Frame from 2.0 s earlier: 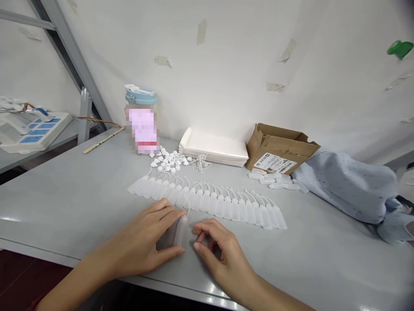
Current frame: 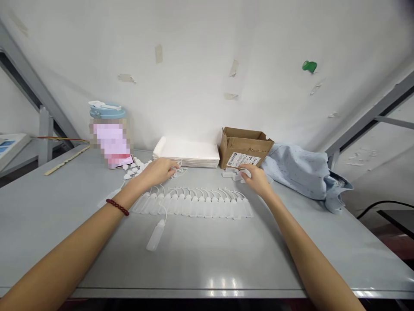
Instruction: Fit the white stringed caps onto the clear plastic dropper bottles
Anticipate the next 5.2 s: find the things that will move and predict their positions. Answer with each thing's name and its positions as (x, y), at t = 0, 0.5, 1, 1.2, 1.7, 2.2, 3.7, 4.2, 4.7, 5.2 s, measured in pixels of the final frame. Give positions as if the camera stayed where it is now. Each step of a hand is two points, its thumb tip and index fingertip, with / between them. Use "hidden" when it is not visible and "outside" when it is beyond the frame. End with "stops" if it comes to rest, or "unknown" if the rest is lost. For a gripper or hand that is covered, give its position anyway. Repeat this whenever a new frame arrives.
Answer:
clear plastic dropper bottle: (245, 174) (242, 177) (242, 178) (241, 178) (241, 177) (243, 164) (208, 195) (206, 197) (200, 206) (179, 229)
white stringed cap: hidden (173, 167) (175, 166) (173, 166) (181, 166) (175, 160) (206, 182) (209, 187) (203, 192) (181, 214)
left hand: (174, 170)/(178, 170) (168, 171)/(169, 175) (171, 169)/(172, 173) (171, 169)/(173, 171) (181, 176)/(183, 178) (177, 160)/(176, 159) (199, 186)/(209, 184) (195, 195)/(208, 191) (198, 211)/(207, 192) (173, 238)/(182, 216)
right hand: (243, 173)/(237, 169) (236, 175)/(233, 176) (236, 178)/(233, 177) (237, 179)/(233, 177) (239, 177)/(232, 174) (242, 166)/(242, 162) (205, 199)/(211, 180) (203, 196)/(211, 189) (199, 199)/(204, 195) (175, 238)/(174, 220)

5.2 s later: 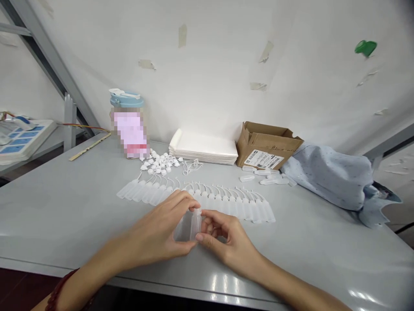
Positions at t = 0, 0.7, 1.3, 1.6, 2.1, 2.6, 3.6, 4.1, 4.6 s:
clear dropper bottle with white cap: (174, 235) (171, 235) (172, 230) (171, 229) (171, 228) (169, 225) stops
clear plastic dropper bottle: (195, 226) (181, 235) (181, 234) (180, 233) (181, 232) (182, 229) (183, 235) stops
white stringed cap: (197, 211) (188, 219) (187, 219) (187, 218) stops
clear plastic dropper bottle: hidden hidden hidden hidden hidden hidden (247, 178) (256, 174) (259, 177)
left hand: (191, 236)/(201, 214) (179, 244)/(192, 224) (174, 244)/(180, 217) (175, 244)/(178, 217) (177, 241)/(176, 219) (173, 244)/(173, 220) (183, 165)/(184, 171) (185, 166)/(186, 169) (189, 167)/(190, 169)
right hand: (195, 237)/(192, 218) (191, 249)/(189, 234) (188, 249)/(187, 230) (188, 247)/(187, 228) (185, 246)/(187, 225) (189, 244)/(188, 225) (254, 180)/(246, 176) (254, 174)/(250, 173) (252, 175)/(249, 172)

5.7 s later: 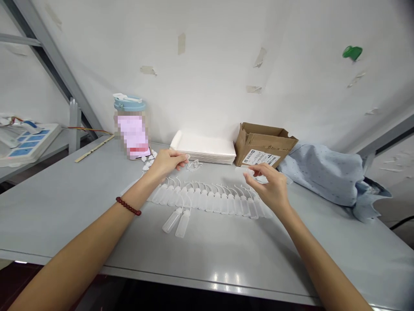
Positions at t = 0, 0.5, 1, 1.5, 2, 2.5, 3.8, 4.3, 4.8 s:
clear plastic dropper bottle: (245, 171) (240, 177) (228, 183) (225, 191) (226, 194) (229, 192) (199, 225) (194, 224) (196, 227)
white stringed cap: (187, 157) (196, 156) (222, 182) (223, 183) (227, 185) (229, 183) (201, 211) (195, 212) (194, 212)
left hand: (190, 156)/(189, 159) (195, 155)/(195, 158) (224, 180)/(222, 184) (220, 183)/(225, 186) (220, 188)/(235, 186) (218, 190)/(236, 187) (197, 233)/(204, 216) (191, 235)/(199, 217) (190, 236)/(198, 216)
right hand: (249, 173)/(248, 173) (243, 179)/(242, 178) (227, 187)/(225, 186) (223, 192)/(220, 189) (225, 190)/(224, 180) (228, 188)/(231, 183) (203, 229)/(200, 221) (198, 237)/(197, 233) (197, 238)/(197, 235)

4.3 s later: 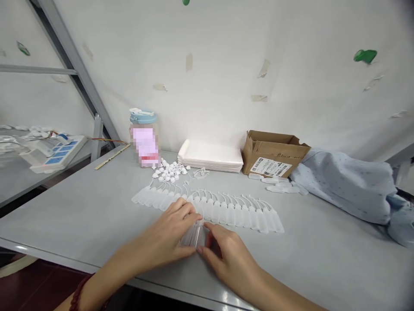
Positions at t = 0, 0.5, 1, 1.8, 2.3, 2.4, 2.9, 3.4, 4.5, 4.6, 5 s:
white stringed cap: hidden hidden hidden hidden hidden hidden (188, 168) (188, 170) (222, 186) (223, 186) (225, 190)
left hand: (196, 246)/(204, 228) (195, 247)/(203, 226) (193, 250)/(201, 229) (175, 248)/(173, 237) (180, 203)/(176, 204) (181, 184)/(182, 188) (186, 178)/(188, 182) (199, 171)/(197, 174) (224, 187)/(224, 187) stops
right hand: (202, 249)/(202, 244) (201, 251)/(202, 247) (200, 250)/(202, 248) (202, 251)/(203, 251) (208, 230)/(207, 225) (226, 209)/(224, 210) (276, 177)/(273, 178) (259, 177)/(251, 176) (232, 196)/(239, 198) (232, 196)/(237, 198) (226, 199)/(231, 190)

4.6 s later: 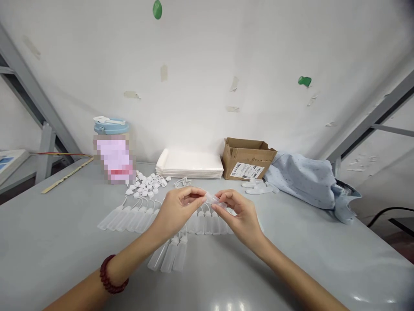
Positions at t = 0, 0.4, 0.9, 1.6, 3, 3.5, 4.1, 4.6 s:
clear plastic dropper bottle: (214, 200) (215, 205) (213, 205) (203, 224) (189, 258) stops
white stringed cap: (206, 196) (208, 201) (210, 196) (204, 209) (194, 242) stops
left hand: (208, 199)/(208, 198) (209, 199)/(209, 199) (209, 202)/(210, 199) (200, 232)/(207, 212) (184, 276)/(184, 258) (183, 273)/(185, 256) (187, 273)/(188, 251) (182, 199)/(181, 200)
right hand: (215, 206)/(220, 207) (210, 210)/(214, 199) (212, 207)/(209, 197) (204, 220)/(205, 215) (197, 266)/(193, 251) (197, 264)/(193, 251) (197, 263)/(193, 248) (233, 193)/(233, 199)

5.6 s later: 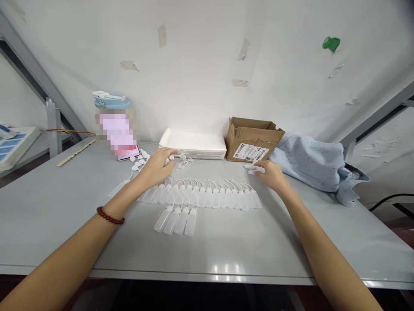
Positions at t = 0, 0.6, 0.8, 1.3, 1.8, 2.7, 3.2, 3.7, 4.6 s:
clear plastic dropper bottle: (258, 168) (251, 165) (252, 167) (251, 167) (243, 164) (219, 173) (213, 181) (213, 182) (209, 190)
white stringed cap: (171, 158) (177, 156) (177, 155) (175, 154) (176, 153) (185, 157) (197, 166) (207, 172) (206, 180)
left hand: (173, 161)/(179, 153) (179, 164)/(182, 154) (181, 163)/(183, 154) (176, 161)/(180, 151) (175, 157)/(180, 152) (185, 157)/(185, 155) (194, 166)/(193, 163) (199, 170)/(200, 168) (201, 179)/(208, 176)
right hand: (256, 171)/(253, 166) (260, 176)/(254, 171) (258, 175)/(253, 171) (253, 170)/(250, 166) (247, 167)/(243, 163) (223, 177)/(223, 172) (216, 182)/(214, 178) (217, 183)/(211, 176) (210, 193)/(203, 176)

